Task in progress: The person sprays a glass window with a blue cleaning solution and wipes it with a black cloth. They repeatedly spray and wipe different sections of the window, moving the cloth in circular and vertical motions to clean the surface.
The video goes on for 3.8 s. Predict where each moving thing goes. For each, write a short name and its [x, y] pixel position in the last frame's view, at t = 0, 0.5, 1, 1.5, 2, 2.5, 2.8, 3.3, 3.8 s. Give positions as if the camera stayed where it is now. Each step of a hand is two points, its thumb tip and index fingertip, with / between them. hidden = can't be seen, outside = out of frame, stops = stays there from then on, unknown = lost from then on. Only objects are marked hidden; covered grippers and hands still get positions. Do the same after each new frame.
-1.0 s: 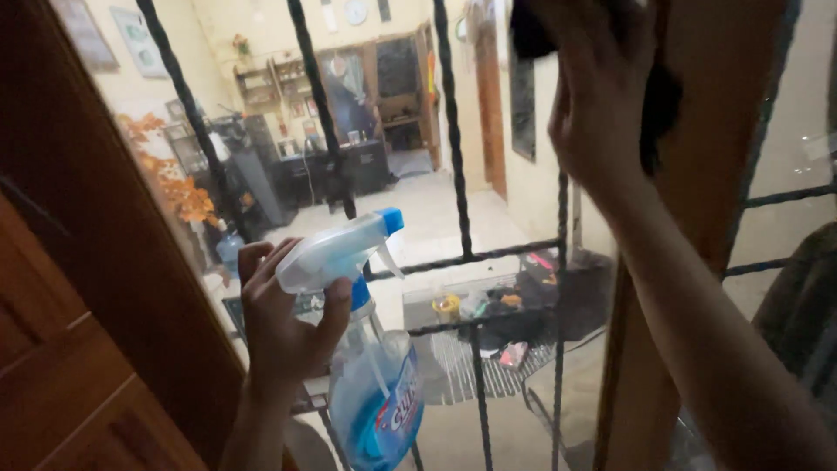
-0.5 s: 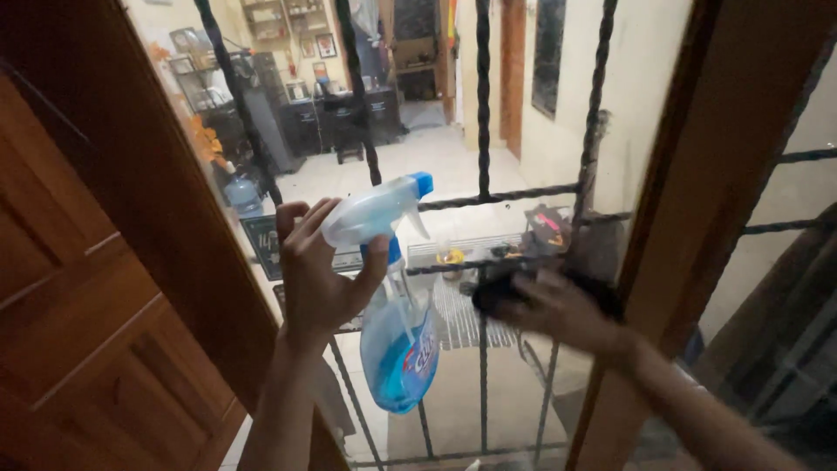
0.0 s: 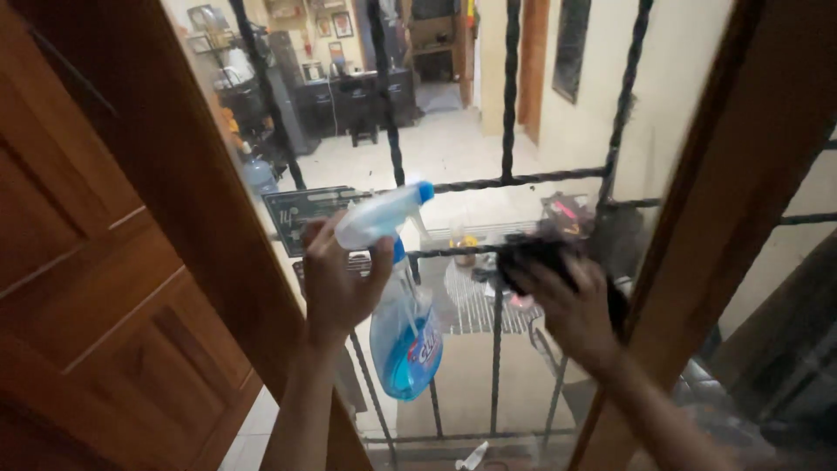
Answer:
spray bottle of blue glass cleaner: [400, 298] [417, 341] [418, 348] [427, 345] [420, 387] [425, 402] [469, 391] [463, 380] [457, 384]
black cloth: [556, 277] [554, 277] [548, 261] [543, 252] [539, 273] [541, 292] [596, 211] [555, 257] [580, 256]
left hand: [393, 240]/[380, 226] [393, 299]/[386, 282] [405, 303]/[394, 281] [415, 302]/[405, 281] [416, 378]/[416, 357] [408, 392]/[440, 383] [505, 375]/[492, 349] [498, 367]/[480, 339] [494, 380]/[479, 347]
right hand: [536, 288]/[522, 248] [550, 299]/[526, 252] [544, 299]/[521, 237] [542, 291]/[516, 227] [535, 313]/[518, 253] [537, 323]/[519, 273] [582, 248]/[579, 190] [554, 289]/[535, 242] [570, 294]/[550, 236]

